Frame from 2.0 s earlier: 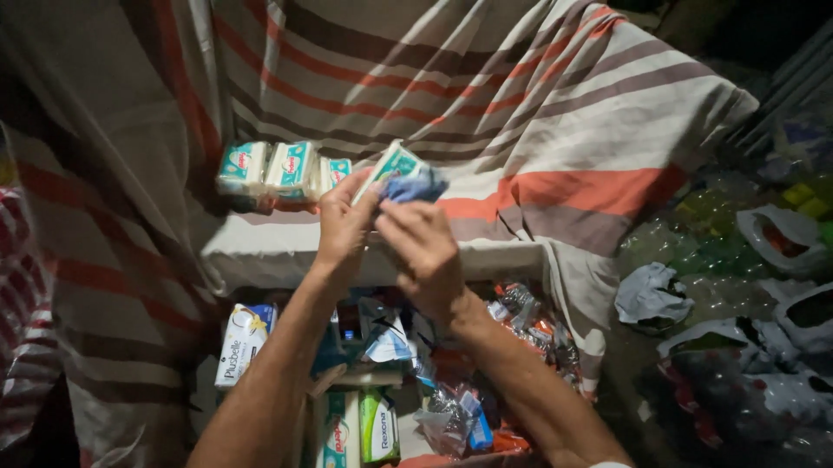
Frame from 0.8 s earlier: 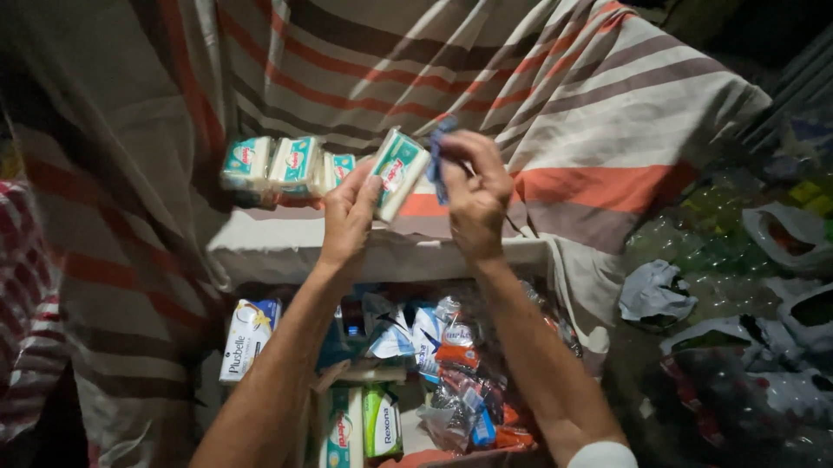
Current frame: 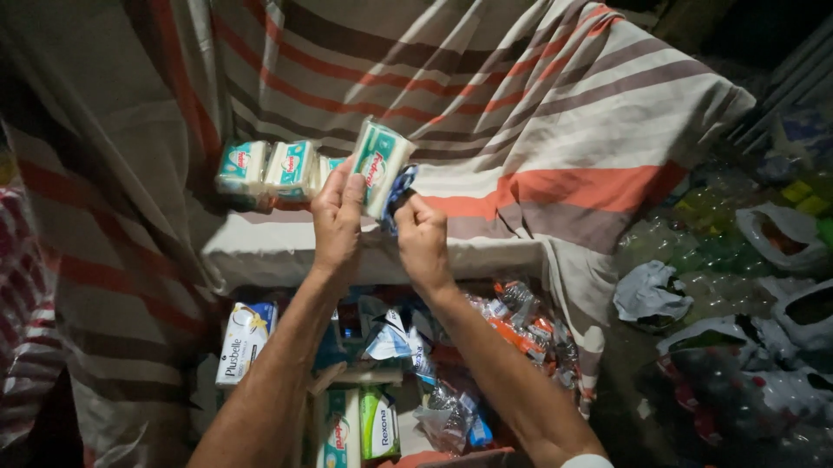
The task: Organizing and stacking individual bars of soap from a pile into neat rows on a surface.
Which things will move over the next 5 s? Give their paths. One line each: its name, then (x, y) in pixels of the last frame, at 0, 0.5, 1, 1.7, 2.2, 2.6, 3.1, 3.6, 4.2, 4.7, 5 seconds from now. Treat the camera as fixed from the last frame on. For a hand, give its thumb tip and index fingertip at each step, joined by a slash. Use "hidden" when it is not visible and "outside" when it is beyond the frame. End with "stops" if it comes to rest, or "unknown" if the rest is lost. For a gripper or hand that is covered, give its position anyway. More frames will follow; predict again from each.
white soap bar in teal wrapper: (379, 168) (374, 167) (397, 188) (386, 174) (394, 182) (394, 187) (392, 184) (372, 172) (369, 180) (353, 170) (347, 166)
blue patterned cloth: (400, 195) (419, 180) (439, 158) (409, 200) (439, 139) (409, 139) (423, 179) (376, 217) (391, 171) (390, 205) (356, 213)
left hand: (359, 174)/(360, 152) (374, 175)/(364, 151) (387, 187)/(376, 169) (377, 174)/(358, 177) (389, 184)/(367, 179) (384, 184)/(367, 182) (386, 180)/(370, 153) (354, 170)/(366, 152) (358, 168)/(378, 156) (339, 167)/(359, 162) (331, 161)/(355, 163)
right hand: (401, 205)/(387, 214) (407, 196)/(405, 204) (430, 163)/(425, 183) (389, 215)/(390, 234) (431, 138)/(430, 154) (420, 152)/(409, 135) (397, 185)/(397, 191) (380, 221)/(378, 201) (394, 168)/(393, 158) (398, 204)/(392, 198) (362, 223)/(363, 228)

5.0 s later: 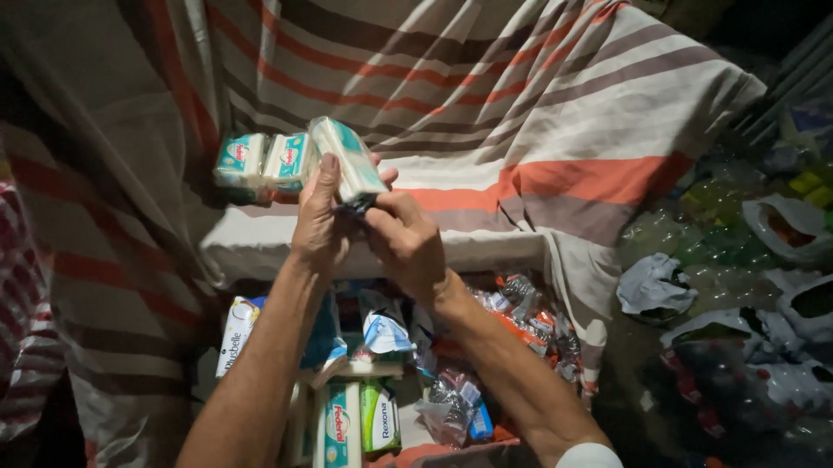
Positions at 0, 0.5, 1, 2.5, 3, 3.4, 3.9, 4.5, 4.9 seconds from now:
white soap bar in teal wrapper: (348, 160) (348, 161) (343, 168) (365, 184) (366, 185) (359, 182) stops
blue patterned cloth: (357, 208) (356, 206) (422, 165) (394, 173) (412, 172) (391, 222) (387, 189) (385, 190) (379, 154)
left hand: (331, 155)/(355, 157) (334, 158)/(359, 155) (327, 155)/(359, 149) (356, 164)/(366, 160) (356, 161)/(363, 151) (344, 159)/(351, 147) (334, 161)/(336, 143) (367, 167)/(372, 163) (354, 157)/(376, 157)
right hand: (363, 218)/(364, 223) (360, 212)/(360, 223) (427, 162)/(428, 147) (402, 191)/(382, 179) (425, 175)/(418, 139) (399, 231)/(384, 212) (387, 198)/(376, 190) (382, 188)/(375, 172) (389, 163)/(383, 138)

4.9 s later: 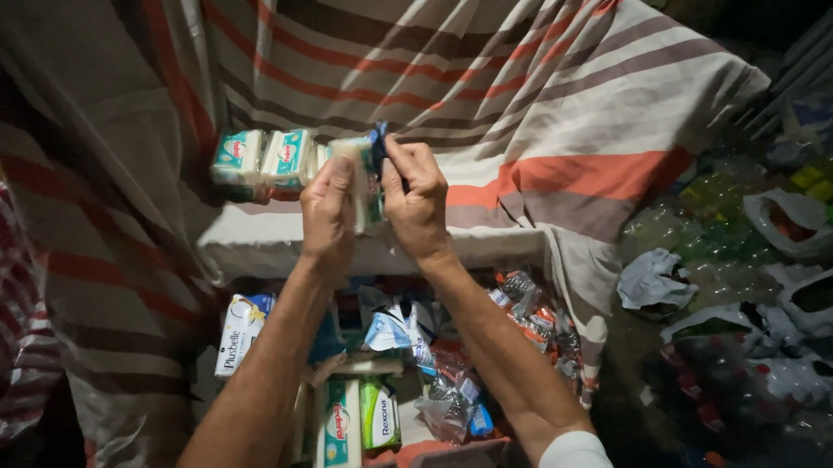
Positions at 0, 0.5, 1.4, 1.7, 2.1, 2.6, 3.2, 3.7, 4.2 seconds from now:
white soap bar in teal wrapper: (357, 179) (359, 178) (373, 149) (351, 140) (347, 155) stops
blue patterned cloth: (377, 151) (400, 207) (415, 185) (413, 185) (409, 188) stops
left hand: (352, 154)/(375, 154) (334, 148)/(365, 143) (396, 176)/(360, 149) (356, 150)/(325, 137) (369, 176)/(334, 152) (343, 172)/(352, 159) (297, 197)/(304, 141) (287, 190)/(282, 148) (238, 194)/(246, 155)
right hand: (388, 159)/(382, 135) (367, 197)/(366, 188) (417, 176)/(407, 173) (415, 180)/(406, 172) stops

